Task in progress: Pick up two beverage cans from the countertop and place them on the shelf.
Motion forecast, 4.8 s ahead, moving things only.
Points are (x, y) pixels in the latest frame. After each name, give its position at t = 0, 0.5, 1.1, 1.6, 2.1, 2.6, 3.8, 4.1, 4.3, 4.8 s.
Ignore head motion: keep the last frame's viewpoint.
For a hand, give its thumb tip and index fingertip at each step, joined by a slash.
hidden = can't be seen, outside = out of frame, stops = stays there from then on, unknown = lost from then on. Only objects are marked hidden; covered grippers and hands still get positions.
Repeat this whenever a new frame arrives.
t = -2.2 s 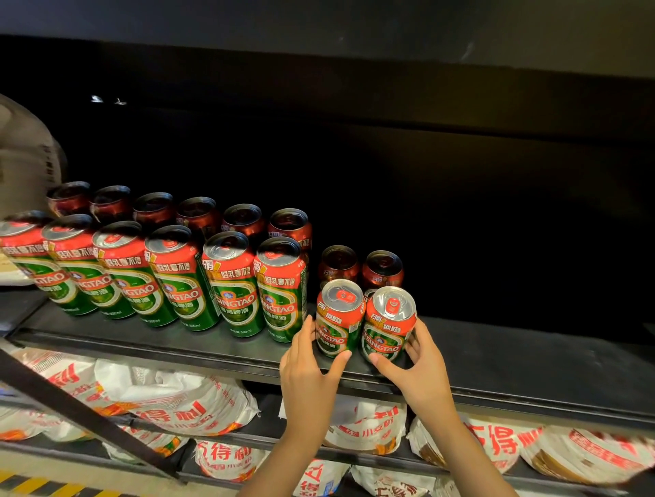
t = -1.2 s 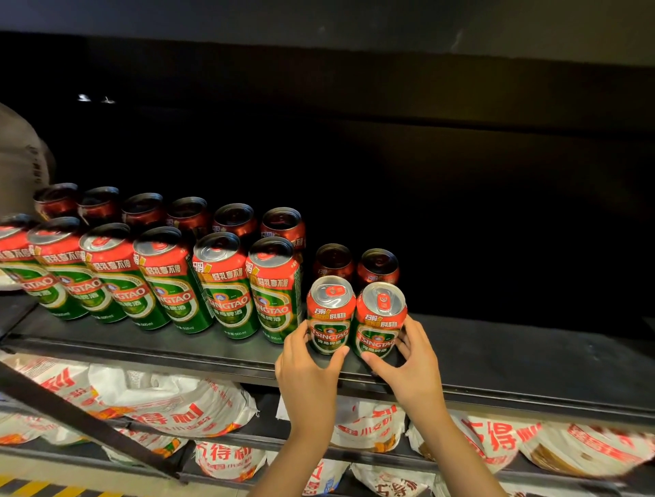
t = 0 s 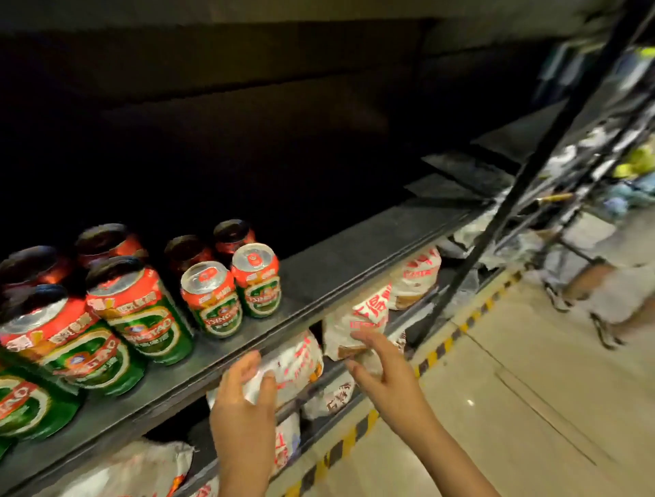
left hand: (273, 367)/(267, 349) outside unknown
right hand: (346, 358)/(345, 331) outside unknown

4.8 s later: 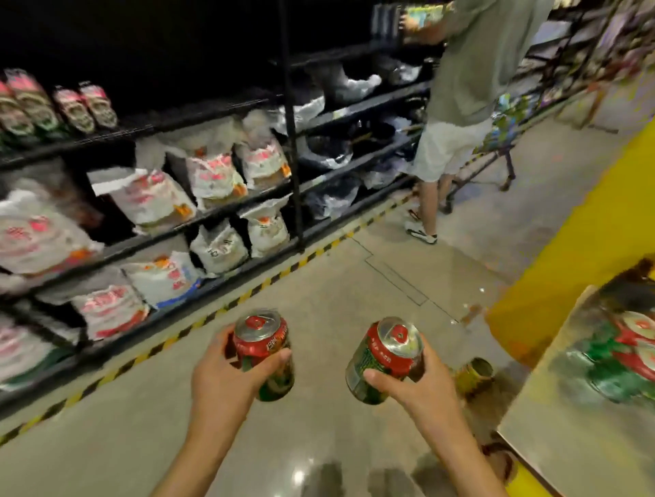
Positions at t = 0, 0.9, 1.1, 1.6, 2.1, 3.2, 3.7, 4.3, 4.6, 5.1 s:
short red and green Tsingtao can: (264, 354) (125, 194) (112, 175) (121, 118) (132, 90) (126, 82) (131, 92) (119, 91) stops
short red and green Tsingtao can: (384, 359) (192, 168) (176, 150) (166, 114) (159, 85) (150, 87) (148, 85) (140, 88) stops
left hand: (292, 353)/(253, 319) (137, 178)/(104, 175) (124, 161)/(95, 159) (132, 111)/(114, 104) (143, 85)/(126, 80) (136, 82)/(126, 75) (139, 83)/(128, 84) (122, 88)/(121, 79) (121, 83)/(116, 77) (117, 85)/(115, 76)
right hand: (357, 381)/(385, 337) (181, 180)/(188, 155) (167, 162)/(173, 140) (157, 120)/(164, 107) (152, 92)/(155, 79) (143, 93)/(148, 82) (149, 90)/(145, 75) (132, 90)/(146, 86) (140, 89)/(136, 71) (138, 91)/(135, 75)

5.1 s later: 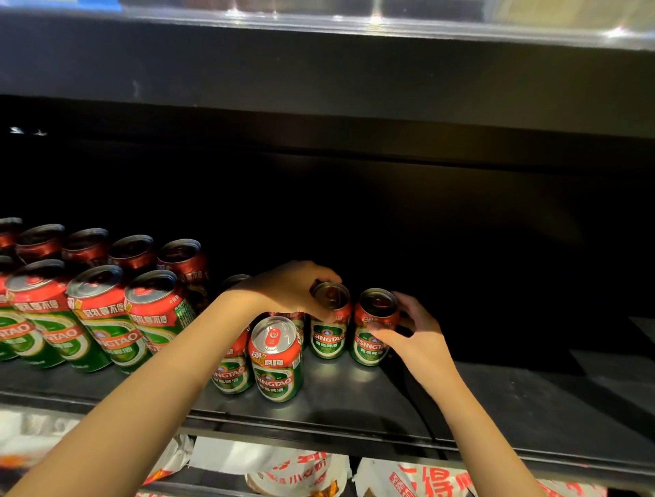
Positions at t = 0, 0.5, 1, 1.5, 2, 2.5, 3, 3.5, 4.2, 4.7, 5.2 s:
left hand: (335, 315)/(344, 281) (335, 314)/(339, 263) outside unknown
right hand: (369, 333)/(384, 294) (371, 337)/(407, 299) outside unknown

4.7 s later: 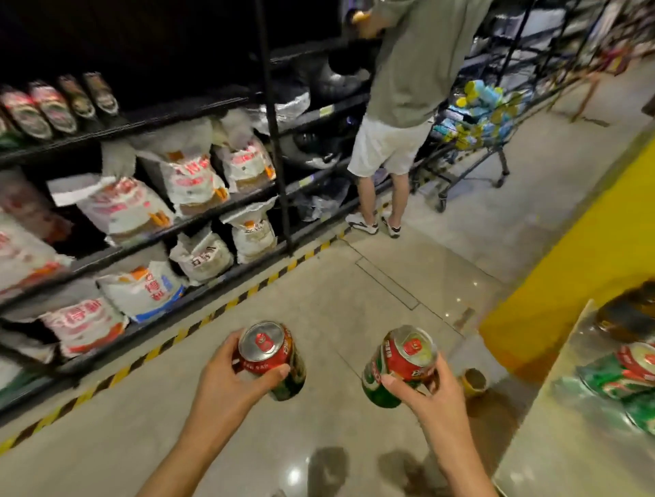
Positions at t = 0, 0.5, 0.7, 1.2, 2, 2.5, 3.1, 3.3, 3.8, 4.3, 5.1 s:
short red and green Tsingtao can: (271, 359) (102, 296) (105, 240) (63, 169) (76, 94) (80, 87) (86, 91) stops
short red and green Tsingtao can: (399, 366) (213, 276) (190, 230) (150, 144) (112, 86) (106, 81) (107, 86) (107, 86) (108, 82) (100, 73) (100, 75)
left hand: (290, 369)/(263, 327) (115, 293)/(82, 269) (117, 232)/(84, 214) (79, 159)/(46, 153) (85, 87)/(70, 84) (94, 86)/(78, 76) (99, 92)/(84, 82) (99, 93)/(82, 81) (100, 92)/(84, 81) (95, 83)/(81, 76) (93, 85)/(85, 79)
right hand: (377, 385)/(406, 345) (199, 293)/(216, 257) (182, 250)/(190, 217) (146, 160)/(152, 139) (110, 99)/(117, 88) (107, 95)/(108, 82) (110, 104)/(110, 90) (110, 104)/(111, 90) (118, 104)/(112, 84) (108, 91)/(103, 73) (112, 95)/(106, 75)

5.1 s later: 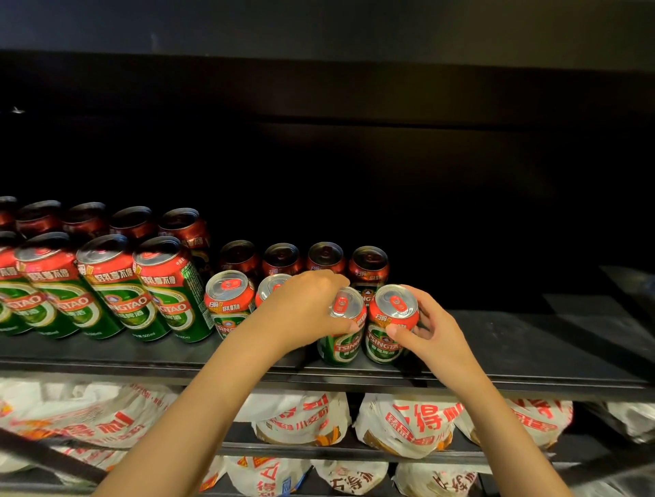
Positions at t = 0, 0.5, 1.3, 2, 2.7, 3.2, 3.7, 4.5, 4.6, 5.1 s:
short red and green Tsingtao can: (343, 324) (340, 324) (329, 313) stops
short red and green Tsingtao can: (390, 323) (389, 322) (376, 315) (372, 301) stops
left hand: (360, 318)/(351, 282) (359, 323)/(345, 291) (340, 312)/(331, 282) (433, 393)/(446, 348) unknown
right hand: (383, 331)/(395, 289) (378, 339)/(390, 300) (367, 333)/(381, 297) outside/(501, 472) unknown

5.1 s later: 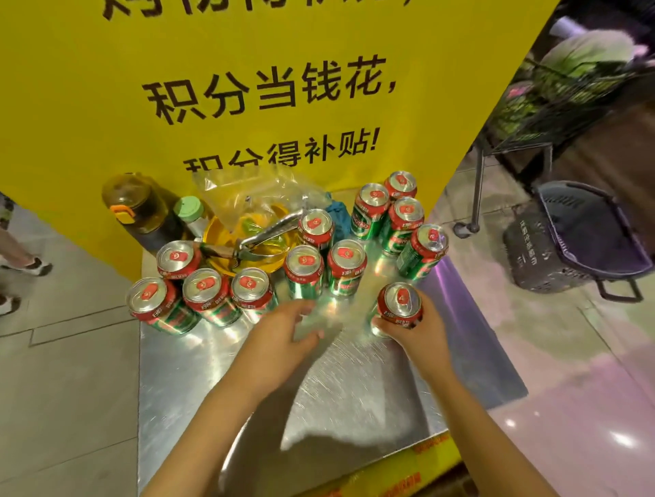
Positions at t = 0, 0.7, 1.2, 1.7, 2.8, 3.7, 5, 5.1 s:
short red and green Tsingtao can: (346, 267) (360, 276) (362, 311) (345, 333) hidden hidden hidden hidden
short red and green Tsingtao can: (396, 308) (421, 314) (419, 315) (419, 321) hidden hidden hidden hidden
left hand: (321, 331)/(318, 302) (365, 284)/(359, 250) (368, 330)/(374, 282) (374, 357)/(347, 310) unknown
right hand: (371, 326)/(393, 293) (395, 328)/(423, 297) (397, 330)/(421, 298) (403, 342)/(421, 308) unknown

